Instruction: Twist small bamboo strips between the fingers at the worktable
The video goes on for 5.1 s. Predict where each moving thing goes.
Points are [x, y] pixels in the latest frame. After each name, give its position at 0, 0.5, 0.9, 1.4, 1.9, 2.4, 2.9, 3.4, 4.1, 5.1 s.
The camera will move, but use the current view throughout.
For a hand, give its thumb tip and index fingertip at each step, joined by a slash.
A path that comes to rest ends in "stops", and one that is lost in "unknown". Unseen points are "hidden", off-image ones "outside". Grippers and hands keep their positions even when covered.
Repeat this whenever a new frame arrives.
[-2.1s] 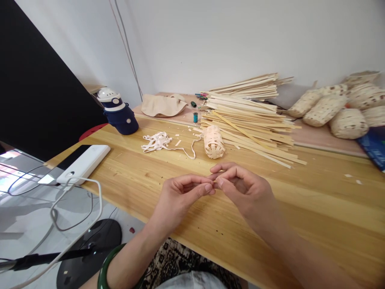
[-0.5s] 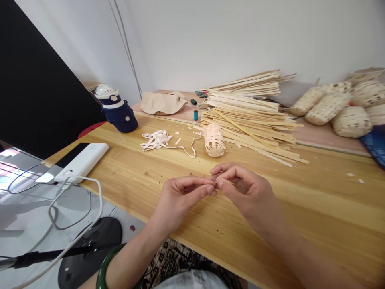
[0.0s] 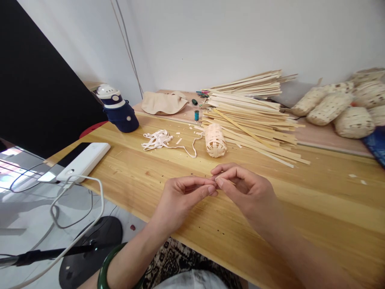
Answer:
left hand: [217, 188]/[218, 185] [217, 185]/[217, 186] [217, 185]/[218, 186] [219, 190]/[220, 193] [214, 181]/[213, 180] [219, 185]/[220, 182] [218, 184]/[219, 181] [218, 186]/[219, 183] [218, 186]/[219, 184] [216, 185]/[218, 186]
right hand: [216, 179]/[217, 187] [216, 177]/[214, 182] [216, 176]/[213, 181] [216, 175]/[215, 181] [219, 173]/[218, 178] [218, 175]/[219, 184] [218, 175]/[218, 184] [217, 176]/[218, 185] [217, 177]/[218, 187] [218, 171]/[215, 182]

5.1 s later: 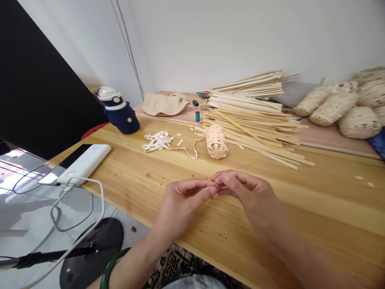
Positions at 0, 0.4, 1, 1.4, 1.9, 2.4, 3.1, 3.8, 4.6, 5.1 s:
small thin bamboo strip: [221, 187] [222, 188] [221, 189] [214, 183] [218, 185] [218, 185] [218, 186] [215, 181] stops
left hand: [218, 188]/[220, 189] [216, 188]/[220, 188] [217, 192]/[222, 190] [213, 183]/[215, 182] [221, 187]/[221, 184] [220, 188]/[220, 184] [220, 187]/[219, 184] [212, 184]/[214, 181] [210, 187]/[215, 187] [210, 188]/[216, 187]
right hand: [220, 173]/[217, 185] [222, 172]/[216, 184] [219, 176]/[218, 183] [219, 175]/[218, 182] [220, 176]/[219, 184] [220, 176]/[219, 185] [218, 177]/[218, 185] [217, 176]/[218, 184] [214, 177]/[217, 192] [213, 183]/[214, 189]

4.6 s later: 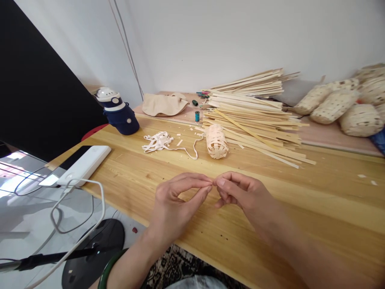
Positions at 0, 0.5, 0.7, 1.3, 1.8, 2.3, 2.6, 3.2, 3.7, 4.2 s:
small thin bamboo strip: [214, 184] [215, 184] [212, 179] [220, 184] [219, 185] [219, 185] [219, 186] [219, 186] [225, 185] [220, 186]
left hand: [210, 187]/[216, 188] [211, 188]/[217, 187] [212, 181]/[213, 181] [221, 186]/[220, 182] [221, 189]/[220, 185] [221, 188]/[220, 185] [222, 188]/[221, 185] [222, 190]/[222, 190] [223, 186]/[223, 188] [217, 187]/[218, 186]
right hand: [214, 177]/[218, 193] [213, 184]/[215, 189] [220, 178]/[221, 183] [222, 178]/[221, 187] [221, 179]/[221, 189] [221, 180]/[221, 189] [221, 180]/[221, 189] [219, 181]/[220, 193] [226, 171]/[220, 183] [223, 175]/[218, 183]

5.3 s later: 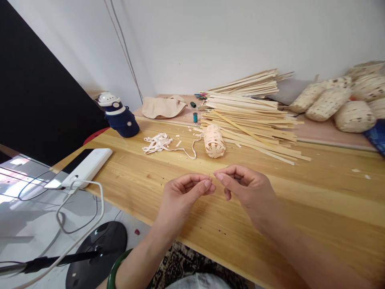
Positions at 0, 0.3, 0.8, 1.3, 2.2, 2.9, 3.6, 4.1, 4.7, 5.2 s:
small thin bamboo strip: [212, 177] [213, 178] [214, 176] [215, 180] [217, 182] [216, 181] stops
left hand: [214, 181]/[212, 181] [214, 181]/[213, 181] [215, 182]/[213, 182] [216, 182]/[215, 181] [217, 184]/[216, 182] [218, 184]/[215, 183] stops
right hand: [215, 174]/[216, 179] [214, 176]/[215, 179] [217, 173]/[217, 177] [217, 176]/[218, 184] stops

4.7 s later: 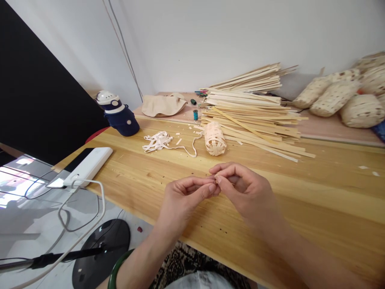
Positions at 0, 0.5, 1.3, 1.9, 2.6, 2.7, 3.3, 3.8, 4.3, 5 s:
small thin bamboo strip: [217, 183] [216, 183] [215, 182] [212, 183] [199, 175] [198, 175] [190, 168] [187, 144] [179, 136] hidden
left hand: [219, 186]/[217, 183] [220, 185]/[217, 184] [218, 182]/[217, 181] [215, 182]/[215, 174] [198, 166]/[198, 172] [196, 165]/[197, 172] [189, 159]/[189, 164] [188, 135]/[186, 142] [177, 135]/[178, 137] [171, 200]/[180, 198]
right hand: [216, 177]/[218, 184] [216, 176]/[217, 184] [215, 176]/[216, 184] [214, 179]/[214, 186] [207, 182]/[212, 188] [206, 184]/[210, 187] [212, 182]/[209, 182] [217, 173]/[213, 176] [222, 174]/[219, 176] [231, 163]/[225, 159]

